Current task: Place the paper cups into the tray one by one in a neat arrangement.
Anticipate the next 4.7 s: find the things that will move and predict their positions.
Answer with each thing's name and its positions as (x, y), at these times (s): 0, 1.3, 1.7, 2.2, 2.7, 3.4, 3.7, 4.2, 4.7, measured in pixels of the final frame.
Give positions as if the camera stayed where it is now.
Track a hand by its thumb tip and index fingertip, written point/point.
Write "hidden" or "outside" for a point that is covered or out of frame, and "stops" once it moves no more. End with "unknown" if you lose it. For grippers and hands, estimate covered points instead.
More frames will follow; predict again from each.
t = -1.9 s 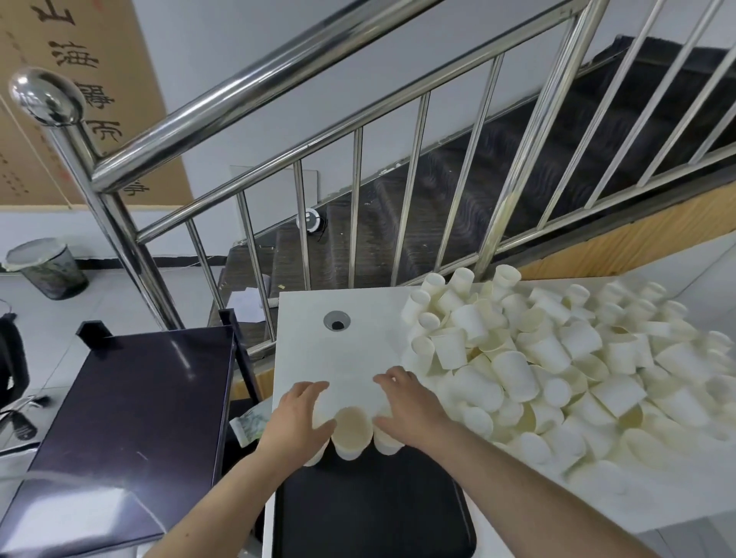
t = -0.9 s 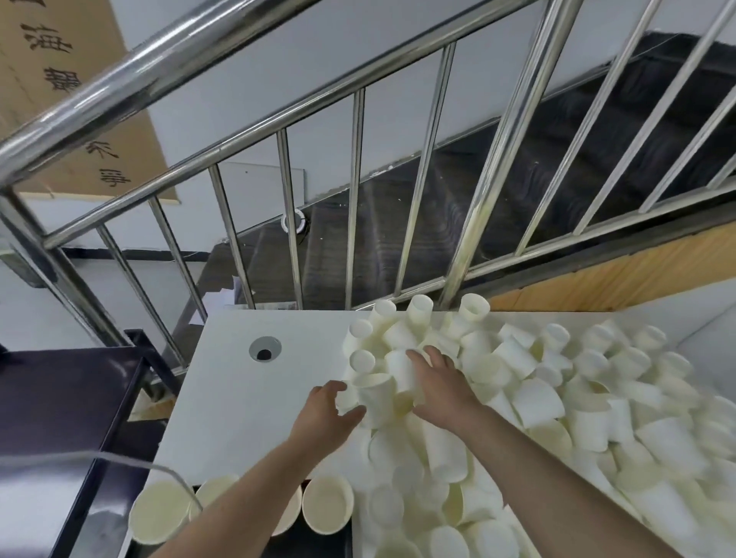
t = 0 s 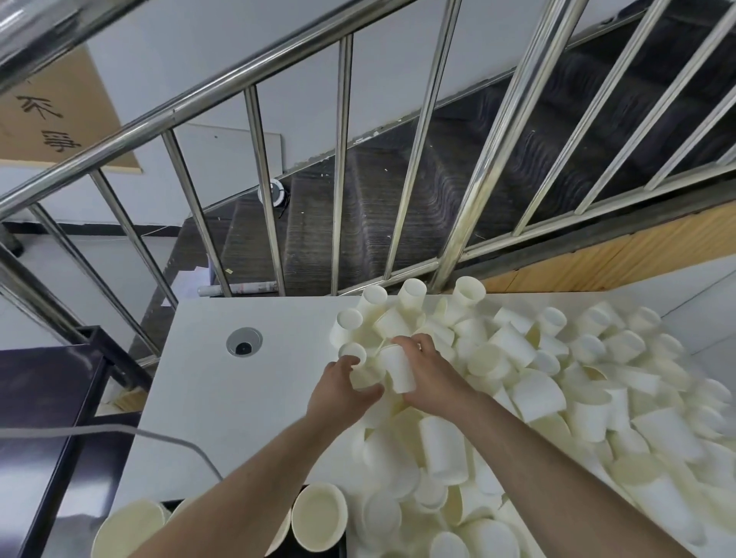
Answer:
white paper cup: (367, 385) (210, 465) (114, 515) (128, 540) (138, 541) (127, 546) stops
white paper cup: (397, 367) (326, 426) (215, 496) (194, 525) (200, 528) (194, 517) stops
white paper cup: (443, 449) (443, 449) (443, 449) (443, 449) (443, 449) (443, 449) (443, 449) (379, 441) (374, 444)
left hand: (381, 382)/(356, 355) (229, 489)/(203, 421) (132, 545)/(121, 461) outside/(144, 480) outside/(152, 482) (288, 491)/(287, 444) (322, 482)/(318, 440) (343, 471)/(337, 436) (375, 448)/(370, 424)
right hand: (405, 393)/(393, 340) (309, 460)/(315, 398) (187, 546)/(195, 461) outside/(178, 485) outside/(188, 492) (378, 483)/(390, 437) (371, 479)/(381, 436) (385, 469)/(390, 438) (373, 462)/(383, 415)

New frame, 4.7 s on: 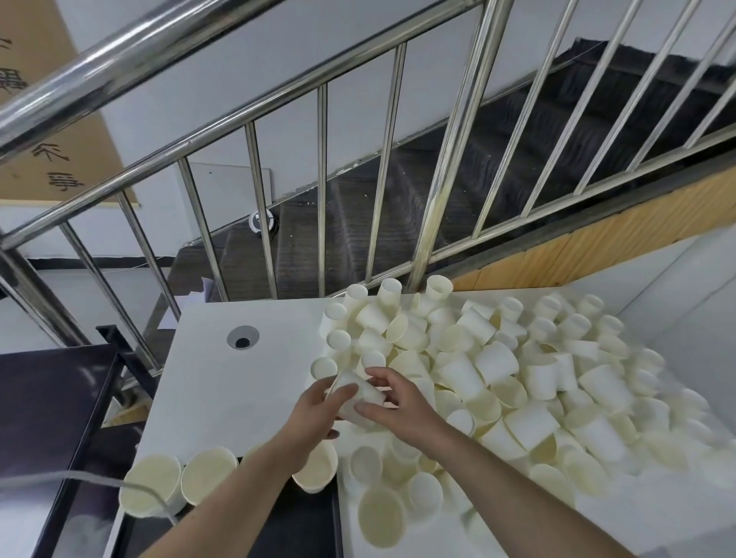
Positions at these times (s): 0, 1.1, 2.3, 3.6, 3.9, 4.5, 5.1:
white paper cup: (358, 399) (310, 404) (268, 466) (266, 475) stops
white paper cup: hidden (383, 384) (310, 460) (314, 465) stops
white paper cup: hidden (357, 405) (357, 405) (357, 405) (357, 406) (340, 369) (324, 380)
left hand: (355, 385)/(352, 377) (325, 415)/(309, 370) (274, 487)/(280, 420) (298, 425)/(297, 393) (303, 419)/(300, 390) (340, 369)/(321, 342) (334, 396)/(323, 346)
right hand: (355, 400)/(362, 369) (375, 404)/(389, 360) (307, 484)/(303, 415) (362, 411)/(351, 379) (360, 413)/(348, 396) (361, 359)/(349, 361) (390, 379)/(393, 341)

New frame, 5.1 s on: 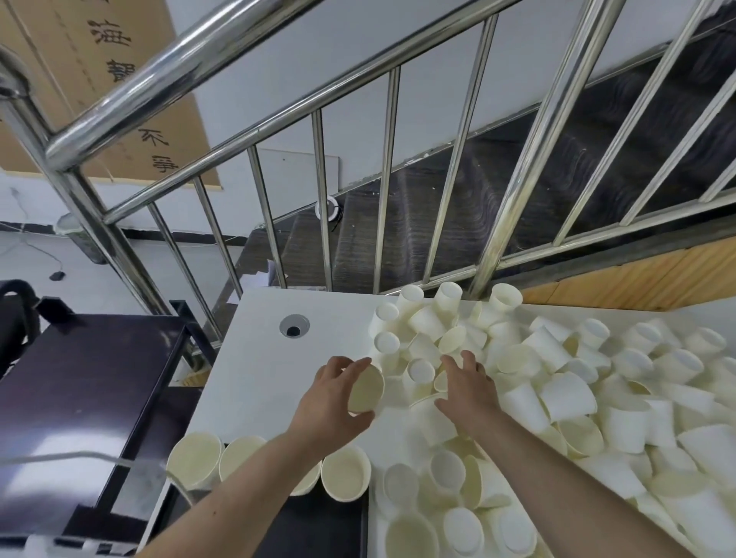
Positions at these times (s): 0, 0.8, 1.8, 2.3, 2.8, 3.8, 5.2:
white paper cup: (365, 389) (308, 424) (198, 530) (203, 514) (197, 513) (185, 511) (185, 511)
white paper cup: (449, 383) (371, 396) (228, 531) (233, 531) stops
white paper cup: (398, 486) (398, 486) (398, 486) (398, 486) (398, 486) (398, 478) (348, 486)
left hand: (373, 407)/(368, 352) (319, 453)/(300, 385) outside/(191, 487) outside/(183, 484) (220, 529)/(226, 473) (355, 497)/(355, 456) (355, 532)/(355, 451)
right hand: (437, 395)/(445, 354) (358, 412)/(371, 366) outside/(226, 487) outside/(237, 493) (261, 541)/(289, 478) (385, 496)/(399, 456) outside/(391, 499)

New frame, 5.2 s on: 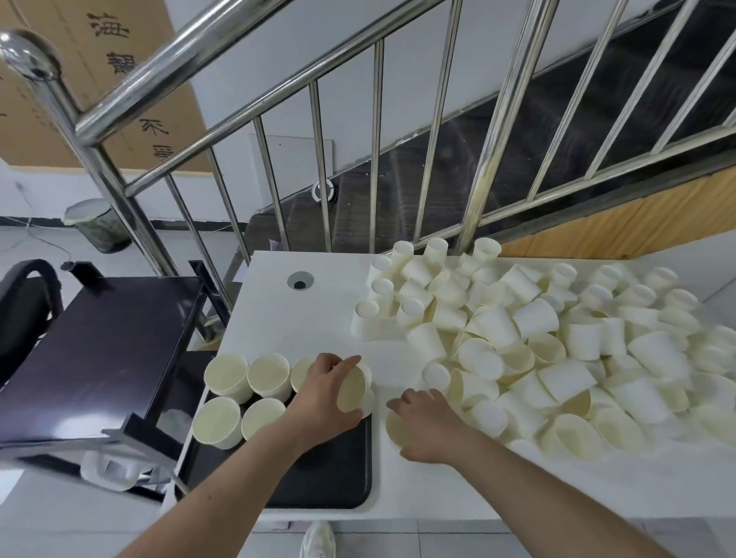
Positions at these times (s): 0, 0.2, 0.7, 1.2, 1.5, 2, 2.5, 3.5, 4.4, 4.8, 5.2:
white paper cup: (353, 389) (346, 396) (321, 424) (320, 429) stops
white paper cup: (399, 427) (391, 415) (363, 430) (353, 425) stops
white paper cup: (366, 319) (366, 319) (366, 319) (366, 319) (366, 319) (366, 319) (366, 319) (337, 304) (305, 319) stops
white paper cup: (382, 295) (382, 295) (382, 295) (382, 295) (382, 295) (382, 295) (382, 295) (382, 295) (374, 295) (350, 302) (327, 296)
left hand: (360, 408)/(357, 352) (351, 416)/(351, 359) (320, 445)/(329, 388) (316, 448)/(328, 390) (314, 446)/(325, 399) (336, 391)/(336, 364) (322, 336)/(320, 312) (332, 306)/(313, 275) (305, 328)/(306, 294) (320, 330)/(309, 293) (332, 300)/(317, 269)
right hand: (402, 448)/(389, 398) (387, 435)/(384, 388) (355, 453)/(362, 402) (341, 448)/(351, 397) (342, 446)/(353, 404) (363, 378)/(379, 366) (362, 338)/(370, 314) (350, 290)/(347, 296) (373, 295)/(372, 282) (358, 284)/(355, 282) (342, 282)/(335, 289)

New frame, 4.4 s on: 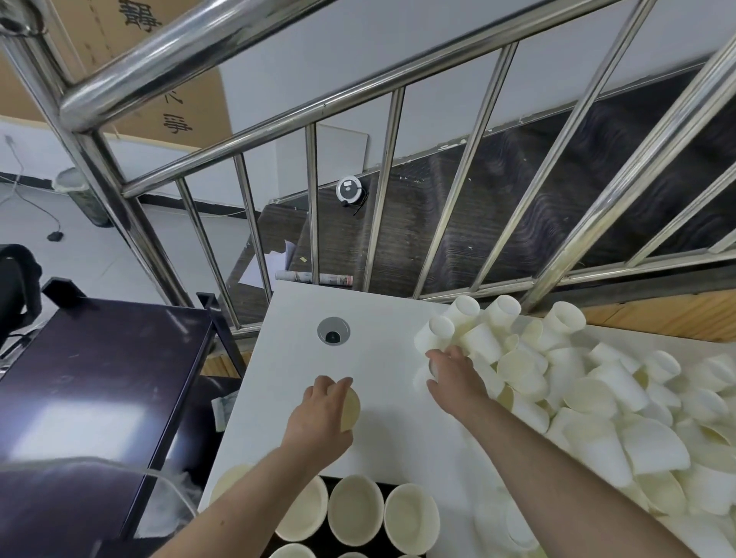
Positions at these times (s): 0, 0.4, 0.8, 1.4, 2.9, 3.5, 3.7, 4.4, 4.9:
white paper cup: (347, 408) (350, 416) (350, 416) (350, 416) (366, 513) (367, 514) (368, 513) (364, 520) (364, 520)
white paper cup: (430, 370) (403, 383) (382, 388) (395, 410) (422, 503) (408, 523) stops
left hand: (347, 425)/(349, 372) (368, 431)/(353, 369) (398, 410)/(374, 352) (364, 432)/(354, 373) (377, 531)/(373, 457) (373, 540)/(376, 465) (372, 535)/(374, 467) (391, 477)/(394, 434) (436, 445)/(433, 413)
right hand: (432, 376)/(430, 354) (419, 365)/(413, 358) (403, 369)/(391, 374) (418, 408)/(405, 400) (419, 532)/(407, 455) (403, 554)/(404, 473) (406, 547)/(408, 476) (416, 518)/(424, 452) (494, 436)/(503, 397)

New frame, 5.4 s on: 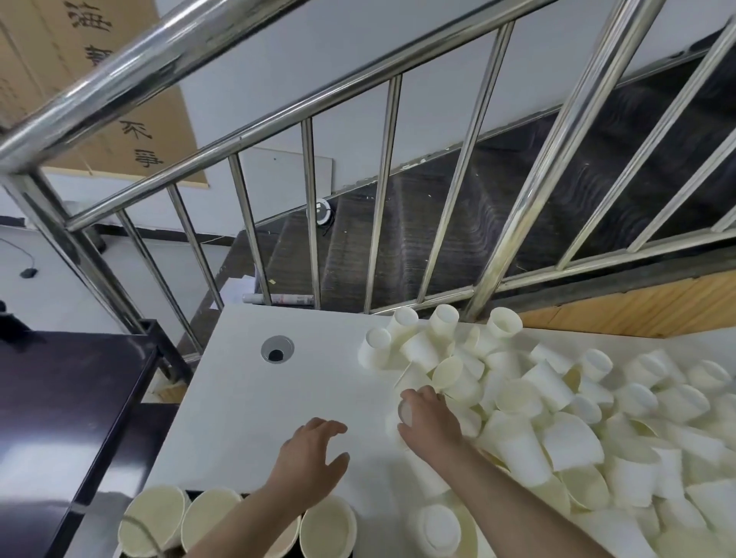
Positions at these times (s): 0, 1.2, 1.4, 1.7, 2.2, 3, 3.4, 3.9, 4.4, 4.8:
white paper cup: (409, 413) (345, 438) (335, 436) (324, 436) (248, 481) outside outside outside outside outside
white paper cup: (414, 381) (391, 415) (385, 416) (372, 407) (341, 436) outside outside outside outside outside
left hand: (348, 445)/(348, 418) (348, 454)/(344, 391) (337, 451)/(332, 389) (334, 450)/(315, 384) (278, 482)/(261, 404) outside/(116, 519) outside/(146, 539) outside/(149, 554) outside/(176, 539) outside/(271, 526)
right hand: (401, 417)/(403, 392) (391, 427)/(384, 381) (386, 422)/(377, 391) (372, 426)/(365, 379) (330, 467)/(338, 394) outside/(183, 533) outside/(180, 550) outside outside/(209, 542) outside/(313, 512)

